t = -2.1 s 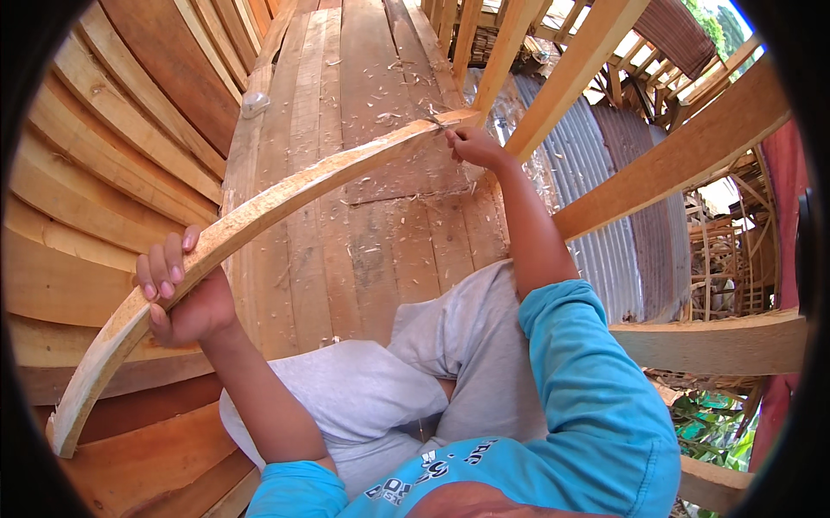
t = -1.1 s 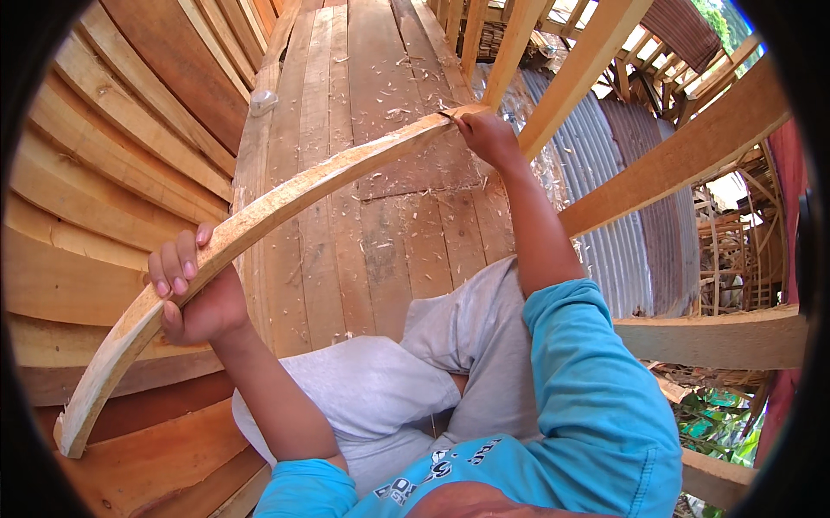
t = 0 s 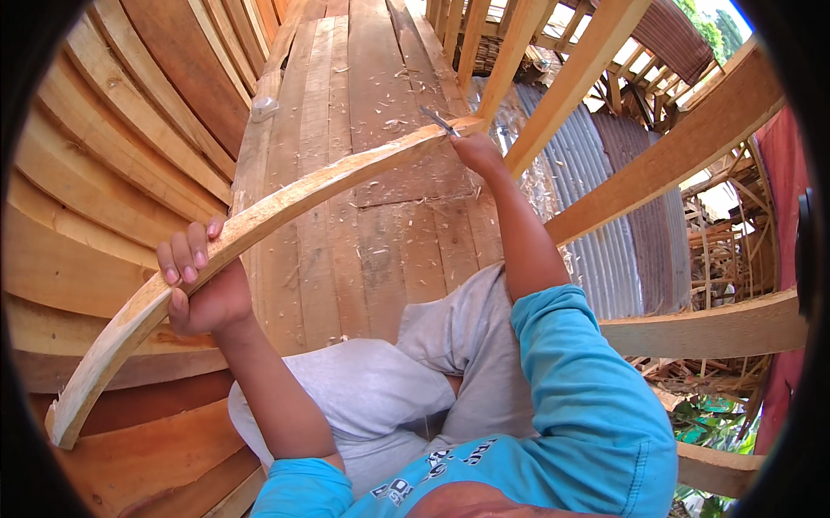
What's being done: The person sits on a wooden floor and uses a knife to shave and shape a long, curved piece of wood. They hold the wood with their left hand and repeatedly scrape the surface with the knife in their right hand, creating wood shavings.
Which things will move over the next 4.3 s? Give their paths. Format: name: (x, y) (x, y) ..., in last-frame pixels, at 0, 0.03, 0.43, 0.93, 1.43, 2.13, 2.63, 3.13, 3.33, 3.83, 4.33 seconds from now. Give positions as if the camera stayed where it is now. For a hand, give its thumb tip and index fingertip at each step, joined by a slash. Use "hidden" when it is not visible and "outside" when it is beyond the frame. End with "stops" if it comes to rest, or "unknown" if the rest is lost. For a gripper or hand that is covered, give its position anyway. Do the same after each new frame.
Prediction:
knife with dark handle: (444, 126) (440, 125) (484, 124) (463, 128) (450, 118) (450, 144) (463, 204) (464, 163) (444, 176) (465, 199) (403, 149)
long curved piece of wood: (266, 215) (263, 217) (265, 215) (275, 211) (286, 202) (275, 210) (262, 218) (255, 223) (242, 232) (229, 240) (234, 237)
left hand: (179, 300)/(172, 281) (178, 300)/(172, 282) (178, 300)/(172, 281) (176, 299)/(169, 284) (177, 298)/(169, 285) (175, 300)/(168, 284) (177, 301)/(171, 282) (180, 294)/(174, 278) (182, 291)/(176, 275) (182, 287)/(180, 269) (182, 279)/(182, 266)
right hand: (455, 137)/(465, 147) (455, 138)/(466, 146) (485, 138)/(493, 146) (470, 144)/(476, 141) (455, 125)/(461, 153) (473, 159)/(475, 164) (478, 212)/(484, 217) (474, 186)/(478, 188) (473, 194)/(473, 195) (476, 195)/(481, 196) (423, 174)/(430, 163)

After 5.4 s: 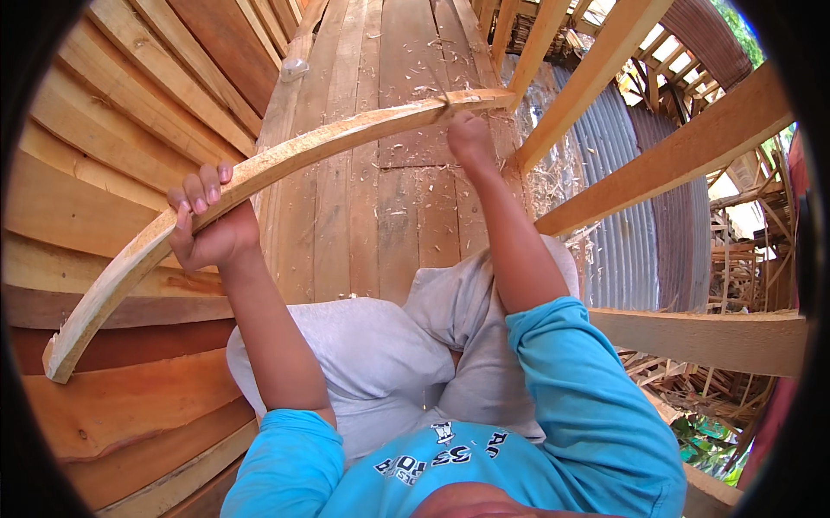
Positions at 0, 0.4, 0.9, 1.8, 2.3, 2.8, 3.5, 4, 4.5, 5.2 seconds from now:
knife with dark handle: (447, 102) (437, 100) (452, 99) (454, 103) (435, 108) (421, 113) (478, 103) (466, 89) (471, 47) (362, 82)
long curved piece of wood: (279, 161) (290, 157) (294, 152) (274, 162) (267, 166) (265, 169) (266, 168) (238, 181) (179, 273) (179, 273)
left hand: (185, 215)/(187, 216) (185, 214)/(186, 215) (187, 209)/(189, 206) (221, 188)/(223, 191) (219, 196)/(221, 194) (214, 202)/(216, 198) (223, 189)/(224, 189) (286, 178)/(277, 163) (243, 408)/(227, 384) (306, 464)/(293, 455)
right hand: (461, 112)/(459, 133) (455, 112)/(454, 131) (473, 110)/(468, 127) (469, 112)/(466, 130) (456, 113)/(454, 135) (463, 115)/(465, 129) (492, 118)/(488, 132) (460, 117)/(457, 126) (481, 90)/(478, 59) (361, 87)/(338, 78)

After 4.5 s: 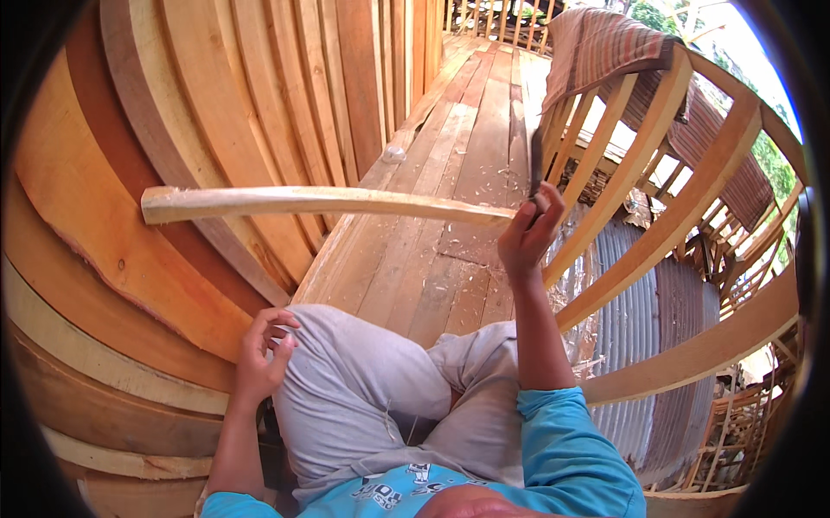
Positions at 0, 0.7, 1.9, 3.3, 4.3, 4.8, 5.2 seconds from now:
knife with dark handle: (536, 175) (478, 176) (497, 188) (529, 207) (468, 210) (478, 216) (490, 217)
long curved piece of wood: (335, 199) (335, 199) (335, 199) (335, 199) (403, 191) (416, 194) (423, 198)
left hand: (294, 341)/(292, 318) (272, 454)/(263, 441) (277, 474)/(258, 450) (385, 276)/(410, 243) (355, 204)/(356, 180) (348, 188)/(345, 200) (351, 189)/(346, 197)
right hand: (535, 198)/(538, 183) (478, 178)/(465, 169) (494, 191)/(484, 178) (532, 214)/(518, 221) (494, 223)/(487, 247) (508, 226)/(505, 247) (512, 227)/(507, 245)

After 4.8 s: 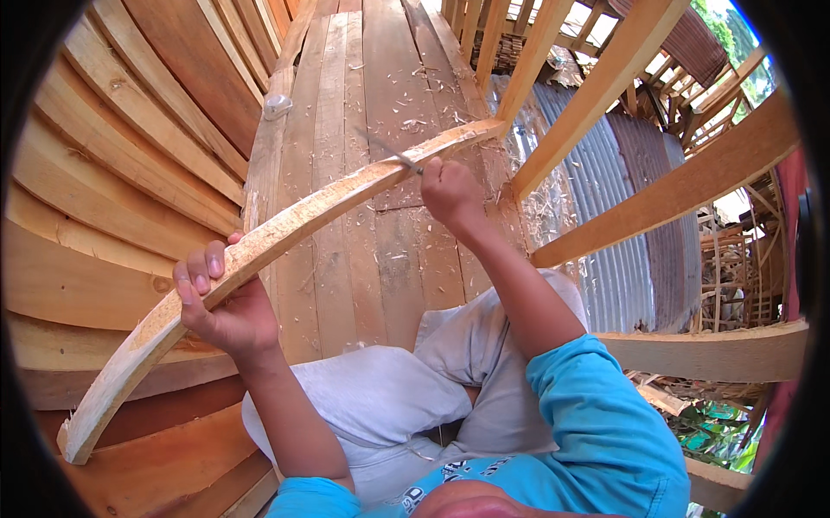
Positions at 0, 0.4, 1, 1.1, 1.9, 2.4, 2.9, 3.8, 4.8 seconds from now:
knife with dark handle: (399, 155) (416, 150) (428, 144) (374, 161) (417, 149) (442, 143) (434, 150) (471, 135) (450, 140)
long curved piece of wood: (285, 228) (300, 218) (294, 219) (293, 223) (284, 228) (282, 228) (286, 225) (298, 217) (284, 225)
left hand: (184, 284)/(197, 292) (189, 283)/(195, 290) (194, 284)/(197, 287) (194, 286)/(197, 287) (199, 284)/(194, 286) stops
right hand: (446, 156)/(450, 181) (452, 154)/(452, 176) (448, 160)/(442, 184) (422, 170)/(423, 197) (444, 158)/(439, 187) (463, 153)/(456, 177) (455, 157)/(451, 181) (485, 145)/(476, 164) (467, 150)/(461, 172)

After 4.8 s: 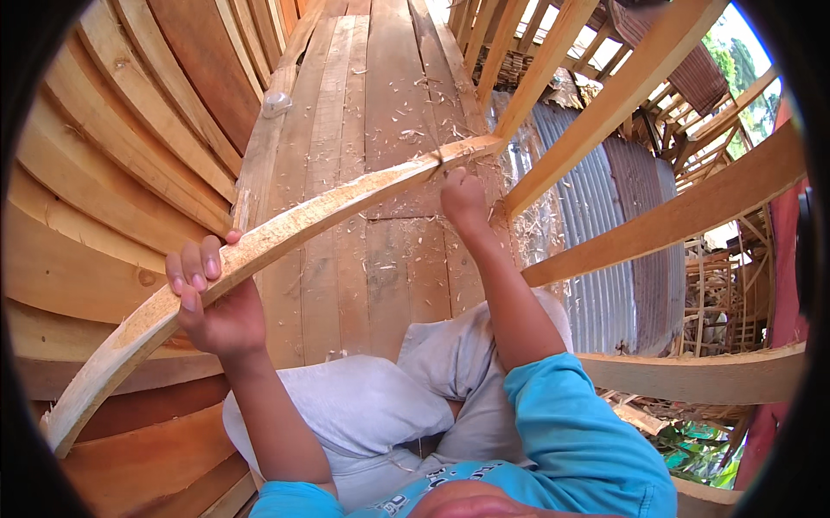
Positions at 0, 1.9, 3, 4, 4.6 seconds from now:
knife with dark handle: (440, 155) (407, 157) (478, 154) (488, 174) (488, 137)
long curved piece of wood: (272, 237) (243, 257) (276, 238) (294, 228) (295, 229)
left hand: (187, 293)/(182, 292) (184, 306)/(177, 303) (237, 261)/(229, 251) (223, 268)/(218, 262) (218, 268)/(216, 267)
right hand: (456, 166)/(448, 187) (427, 171)/(428, 183) (493, 166)/(483, 182) (507, 191)/(515, 193) (487, 150)/(493, 155)

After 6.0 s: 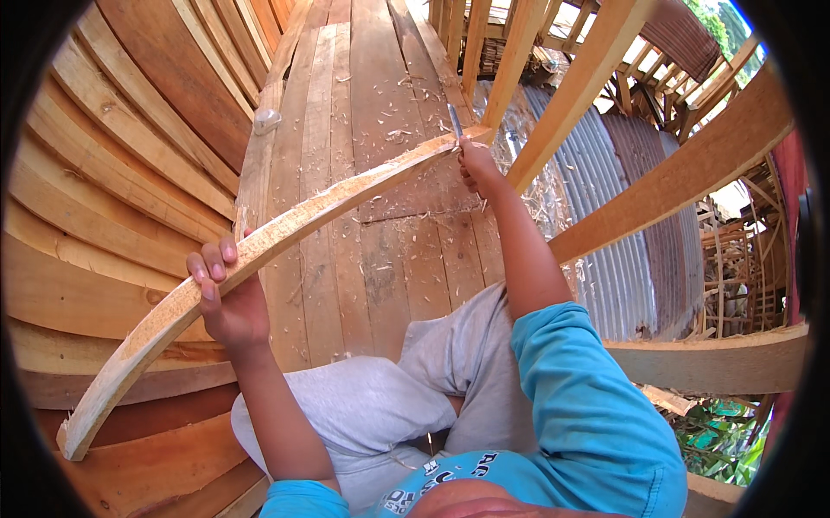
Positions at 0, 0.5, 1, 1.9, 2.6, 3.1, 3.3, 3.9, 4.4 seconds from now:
knife with dark handle: (458, 132) (469, 149) (497, 126) (382, 166) (384, 163) (404, 150) (472, 95) hidden hidden
long curved piece of wood: (276, 234) (276, 235) (275, 235) (236, 262) (249, 253) (235, 262) (208, 285) (207, 282) (205, 274)
left hand: (208, 286)/(203, 280) (211, 285)/(207, 279) (209, 275)/(210, 275) (171, 294)/(186, 295) (171, 294)/(184, 305) (173, 287)/(186, 296) (173, 292)/(185, 301) (173, 281)/(188, 291) (172, 278)/(184, 288)
right hand: (463, 139)/(464, 163) (462, 132)/(475, 157) (496, 118)/(484, 135) (410, 171)/(413, 196) (417, 164)/(421, 184) (417, 169)/(426, 179) (430, 132)/(433, 135) unknown

